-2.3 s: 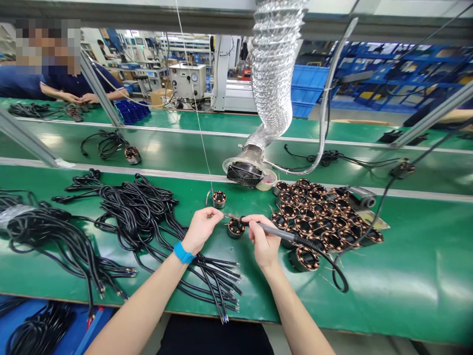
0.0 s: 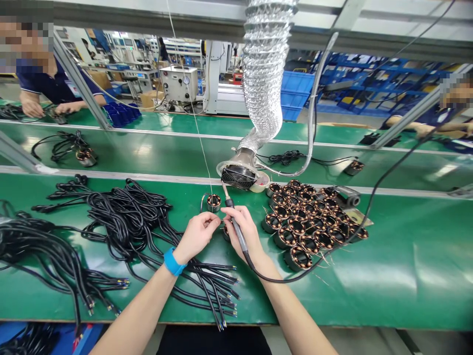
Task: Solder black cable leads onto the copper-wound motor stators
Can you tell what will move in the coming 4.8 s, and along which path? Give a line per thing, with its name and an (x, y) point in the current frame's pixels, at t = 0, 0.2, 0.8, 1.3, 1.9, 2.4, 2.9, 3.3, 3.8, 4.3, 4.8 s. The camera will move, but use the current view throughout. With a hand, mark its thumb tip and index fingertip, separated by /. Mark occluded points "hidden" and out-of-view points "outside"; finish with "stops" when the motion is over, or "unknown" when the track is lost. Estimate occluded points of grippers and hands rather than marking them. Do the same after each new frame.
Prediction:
soldering iron: (237, 230) (236, 230) (271, 247) (271, 239) (271, 241) (234, 233) (229, 237) (235, 234) (236, 236) (234, 238) (242, 234)
thin solder wire: (201, 142) (197, 143) (199, 145) (198, 146) (198, 146) (197, 139) (191, 133) (193, 132) (199, 135) (196, 136) (194, 137)
right hand: (229, 220)/(221, 209) (228, 223)/(220, 212) (254, 231)/(239, 235) (259, 224)/(242, 227) (258, 224)/(242, 226) (226, 225)/(220, 211) (228, 230)/(215, 220) (227, 227)/(219, 215) (229, 229)/(221, 217) (227, 231)/(219, 219) (232, 226)/(230, 214)

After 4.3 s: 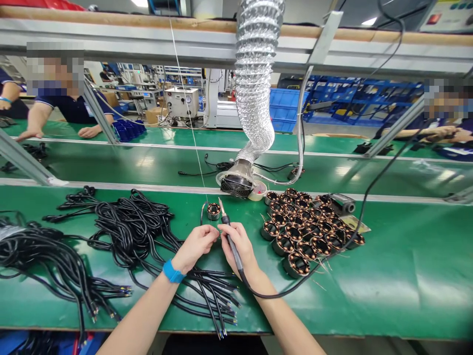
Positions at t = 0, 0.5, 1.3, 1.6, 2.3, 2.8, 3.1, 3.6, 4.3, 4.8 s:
soldering iron: (232, 244) (240, 240) (262, 262) (265, 272) (266, 267) (272, 267) stops
right hand: (226, 238)/(218, 226) (230, 233)/(228, 221) (247, 245)/(240, 243) (247, 254)/(237, 255) (247, 251)/(237, 252) (255, 250)/(244, 249) stops

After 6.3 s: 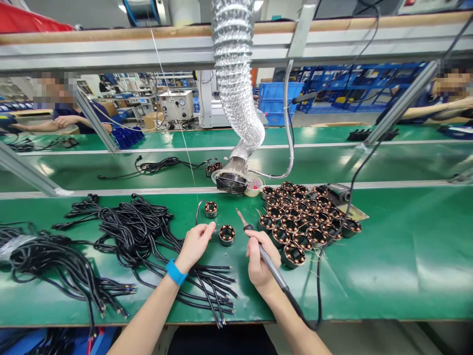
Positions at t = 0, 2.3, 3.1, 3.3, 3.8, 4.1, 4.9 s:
soldering iron: (267, 260) hidden hidden (276, 250) (282, 258) (282, 261) (284, 263)
thin solder wire: (188, 156) hidden hidden hidden hidden hidden (181, 170)
bunch of black cables: hidden (164, 200) (145, 220) (146, 220) (164, 212) (171, 210) (184, 222)
left hand: (215, 222)/(213, 238) (152, 201)/(158, 195) (131, 217)/(146, 212) (137, 215)/(143, 209) (145, 201)/(150, 194) (155, 199)/(156, 191) (182, 219)/(181, 217)

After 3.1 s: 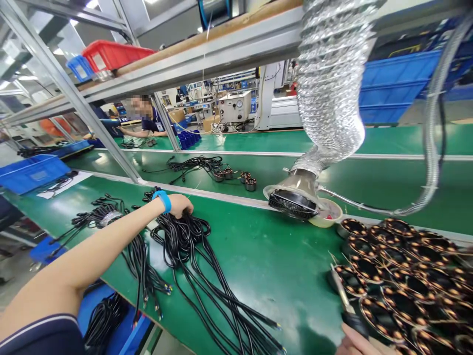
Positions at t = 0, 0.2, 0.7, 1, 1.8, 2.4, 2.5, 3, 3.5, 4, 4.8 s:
bunch of black cables: (188, 223) (189, 223) (206, 220) (213, 218) (224, 238) (225, 240) (225, 240) (231, 241) (235, 245) (237, 248) (234, 258)
left hand: (178, 217)/(190, 215) (183, 216)/(188, 212) (191, 205)/(196, 199) (199, 205)/(202, 196) (222, 233)/(221, 230) (219, 239)/(219, 238) (215, 244)/(223, 241) (231, 247)/(238, 238) (239, 252)/(238, 247) (248, 250)/(240, 250) (233, 257)/(232, 256)

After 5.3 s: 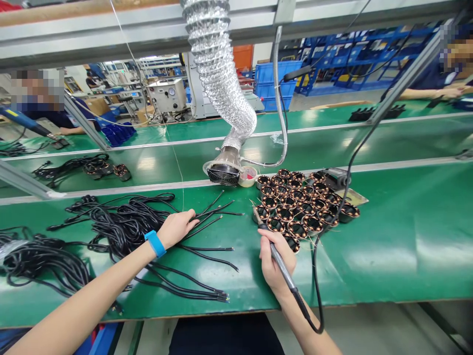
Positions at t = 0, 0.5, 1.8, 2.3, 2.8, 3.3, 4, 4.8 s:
soldering iron: (276, 255) (275, 254) (254, 215) (262, 240) (249, 236) stops
copper-wound motor stator: (261, 215) (261, 215) hidden (255, 231) (239, 228) stops
thin solder wire: (177, 161) (177, 161) (177, 161) (177, 161) (172, 155) (176, 155) (183, 155) (189, 156)
bunch of black cables: (191, 224) (192, 219) (191, 214) (197, 250) (202, 252) stops
left hand: (197, 221)/(194, 221) (199, 212)/(195, 215) (204, 206)/(199, 208) (202, 246)/(197, 250) (226, 218)/(224, 224) (234, 223)/(230, 228) (235, 215)/(235, 226) (232, 221)/(235, 234)
right hand: (264, 240)/(259, 231) (263, 240)/(258, 232) (255, 217)/(249, 202) (256, 237)/(248, 220) (239, 233)/(234, 216) (238, 231)/(237, 215) stops

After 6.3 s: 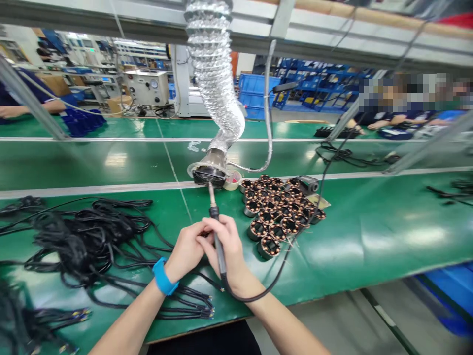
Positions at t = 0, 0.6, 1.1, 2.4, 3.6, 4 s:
soldering iron: (218, 240) (212, 245) (238, 231) (260, 241) stops
thin solder wire: (169, 156) (170, 151) (175, 146) (164, 152) stops
left hand: (212, 233)/(216, 233) (209, 238)/(209, 240) (216, 231)/(212, 237) (207, 225)/(207, 228) stops
right hand: (203, 236)/(202, 218) (206, 236)/(197, 223) (218, 228)/(227, 215) (242, 231)/(233, 231) (237, 232)/(230, 233) (241, 231)/(233, 231)

